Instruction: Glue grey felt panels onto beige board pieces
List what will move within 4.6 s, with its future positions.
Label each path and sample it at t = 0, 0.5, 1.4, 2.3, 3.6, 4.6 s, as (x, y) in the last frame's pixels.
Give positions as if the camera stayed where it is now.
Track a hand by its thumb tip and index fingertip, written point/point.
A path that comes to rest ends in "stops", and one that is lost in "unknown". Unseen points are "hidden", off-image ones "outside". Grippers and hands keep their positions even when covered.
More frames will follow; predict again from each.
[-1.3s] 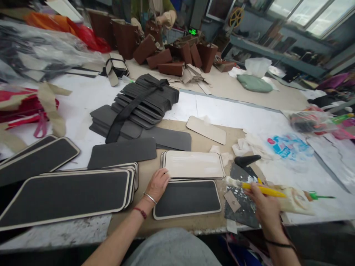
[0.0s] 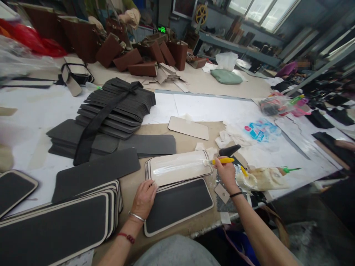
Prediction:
yellow-handled glue brush: (220, 161) (185, 176) (209, 170) (218, 162) (192, 170) hidden
right hand: (216, 158)/(217, 160) (182, 172)/(183, 174) (205, 166)/(206, 167) (214, 158)/(214, 160) (187, 167)/(188, 169) unknown

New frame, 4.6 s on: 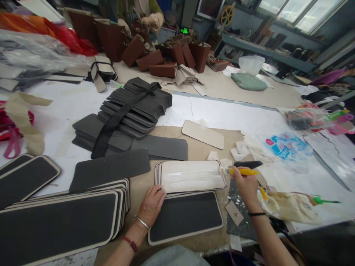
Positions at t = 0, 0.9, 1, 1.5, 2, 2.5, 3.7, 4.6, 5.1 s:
yellow-handled glue brush: hidden (177, 147) (167, 145) (133, 151) (216, 183) (236, 195) (220, 167) (222, 167) (226, 165)
grey felt panel: (112, 168) (112, 168) (112, 168) (108, 161) (163, 195) (191, 200) (193, 175) stops
left hand: (163, 194)/(165, 192) (160, 193)/(166, 190) (160, 194)/(166, 191) (162, 195)/(163, 189) (132, 188)/(130, 176) (163, 200)/(160, 197) (167, 178)/(164, 189) (163, 180)/(162, 179) (168, 173)/(163, 180)

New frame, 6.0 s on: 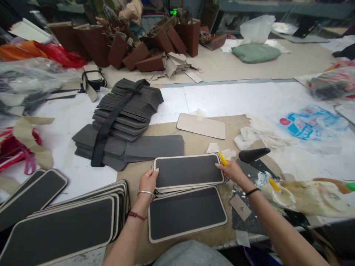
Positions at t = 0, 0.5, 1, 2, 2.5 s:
yellow-handled glue brush: (224, 160) (225, 159) (231, 160) (230, 207) (240, 197)
grey felt panel: (189, 171) (188, 172) (187, 171) (185, 220) (185, 217)
beige board piece: (189, 171) (189, 172) (187, 172) (185, 222) (185, 217)
left hand: (160, 168)/(157, 177) (160, 170)/(158, 178) (155, 171)/(155, 176) (150, 224)/(149, 230) (154, 215)/(154, 208)
right hand: (217, 165)/(221, 169) (217, 165)/(222, 169) (221, 164)/(227, 169) (221, 211)/(229, 219) (231, 190)/(224, 192)

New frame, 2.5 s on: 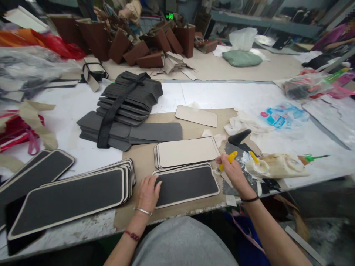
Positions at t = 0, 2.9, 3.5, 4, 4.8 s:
yellow-handled glue brush: (229, 160) (246, 153) (179, 139) (225, 136) (184, 148)
left hand: (160, 182)/(159, 178) (165, 168)/(169, 166) (166, 168)/(169, 165) (166, 168)/(169, 165) (165, 168)/(166, 166)
right hand: (221, 155)/(216, 161) (229, 147)/(231, 149) (176, 135)/(179, 139) (221, 133)/(222, 137) (178, 146)/(179, 149)

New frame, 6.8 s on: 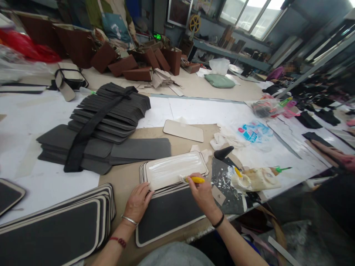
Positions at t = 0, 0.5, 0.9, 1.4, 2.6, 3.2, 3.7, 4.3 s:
yellow-handled glue brush: (192, 180) (195, 171) (171, 172) (161, 187) (202, 160) (223, 163) (177, 166) (168, 139)
left hand: (152, 191)/(152, 188) (152, 191)/(153, 189) (151, 190)/(152, 189) (151, 190)/(153, 190) (152, 191)/(153, 189) (152, 190)/(152, 189) (151, 190)/(152, 190) (144, 179)/(144, 176)
right hand: (194, 175)/(193, 176) (191, 170)/(190, 170) (169, 171)/(167, 171) (158, 189)/(154, 188) (201, 157)/(202, 159) (216, 160)/(218, 162) (172, 163)/(175, 165) (167, 142)/(170, 145)

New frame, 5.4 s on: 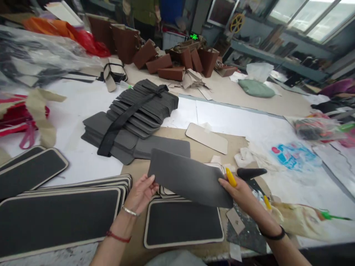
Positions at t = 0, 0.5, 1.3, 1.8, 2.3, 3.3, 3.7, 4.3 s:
yellow-handled glue brush: (231, 178) (227, 171) (222, 170) (223, 170) (221, 168) (230, 171) (226, 171) (225, 171)
grey felt panel: (190, 180) (195, 178) (195, 178) (192, 179) (191, 179) (192, 177) (196, 175) (194, 178)
beige board piece: (175, 193) (175, 193) (175, 193) (175, 193) (175, 193) (220, 177) (218, 172) (222, 169)
left hand: (156, 177)/(153, 177) (168, 187)/(164, 196) (168, 185)/(163, 184) (168, 181)/(160, 176) (168, 180)/(160, 177) (167, 180)/(161, 178) (169, 178)/(164, 174) (175, 173)/(172, 173)
right hand: (221, 179)/(224, 184) (221, 175)/(223, 176) stops

